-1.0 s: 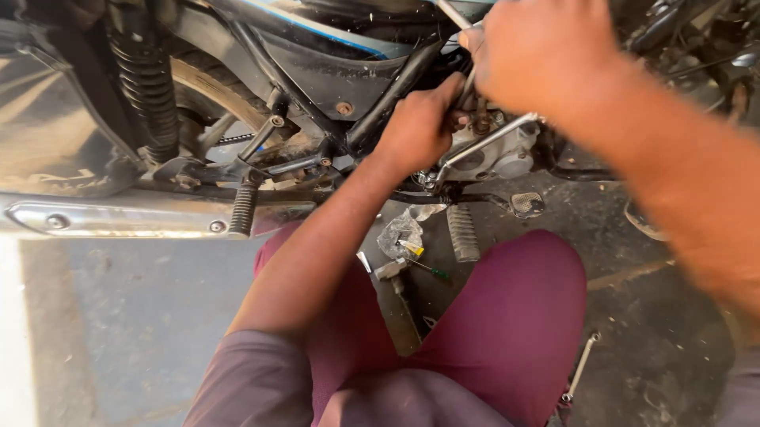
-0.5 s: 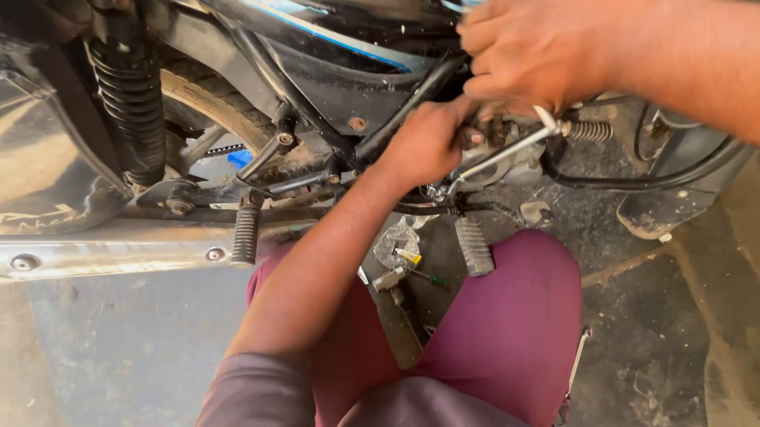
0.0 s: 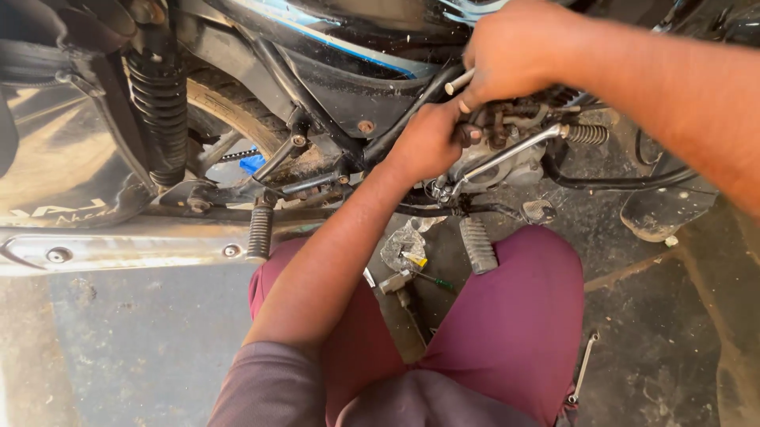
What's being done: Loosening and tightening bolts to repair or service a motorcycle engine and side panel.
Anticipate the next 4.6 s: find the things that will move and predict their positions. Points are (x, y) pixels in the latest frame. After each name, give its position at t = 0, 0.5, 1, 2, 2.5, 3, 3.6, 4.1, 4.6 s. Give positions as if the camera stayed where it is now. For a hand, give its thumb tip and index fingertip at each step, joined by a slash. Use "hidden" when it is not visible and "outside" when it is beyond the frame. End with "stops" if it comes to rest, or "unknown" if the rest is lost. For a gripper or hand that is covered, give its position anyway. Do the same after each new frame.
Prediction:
metal T-handle socket wrench: (468, 93) (484, 94) (489, 90) (497, 111) (502, 107) (494, 103) (489, 122) (501, 189) (536, 134)
left hand: (475, 131)/(482, 104) (468, 137)/(484, 100) (473, 139)/(476, 111) (463, 139)/(487, 117) (484, 138)/(484, 124) (482, 135)/(478, 127) (472, 60)/(484, 78) (494, 108)/(502, 126) (494, 167)/(502, 153)
right hand: (476, 116)/(497, 92) (482, 111)/(500, 64) (489, 101)/(515, 44) (497, 103)/(496, 69) unknown

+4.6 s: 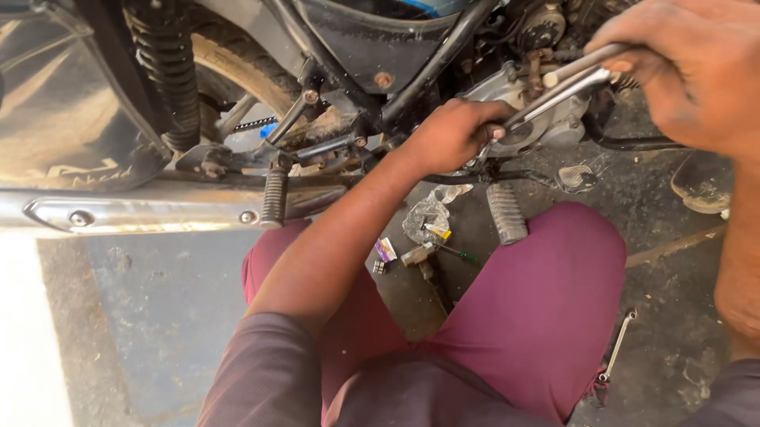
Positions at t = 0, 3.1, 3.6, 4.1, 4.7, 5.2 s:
metal T-handle socket wrench: (556, 90) hidden (621, 264) stops
chrome kick-start lever: (551, 102) (551, 102) (666, 128) (492, 162) (494, 159) (466, 170)
left hand: (509, 131)/(519, 115) (456, 146)/(445, 142) (618, 94)/(584, 81) (431, 178)/(433, 154) (433, 179)/(414, 174) (415, 183)/(402, 174)

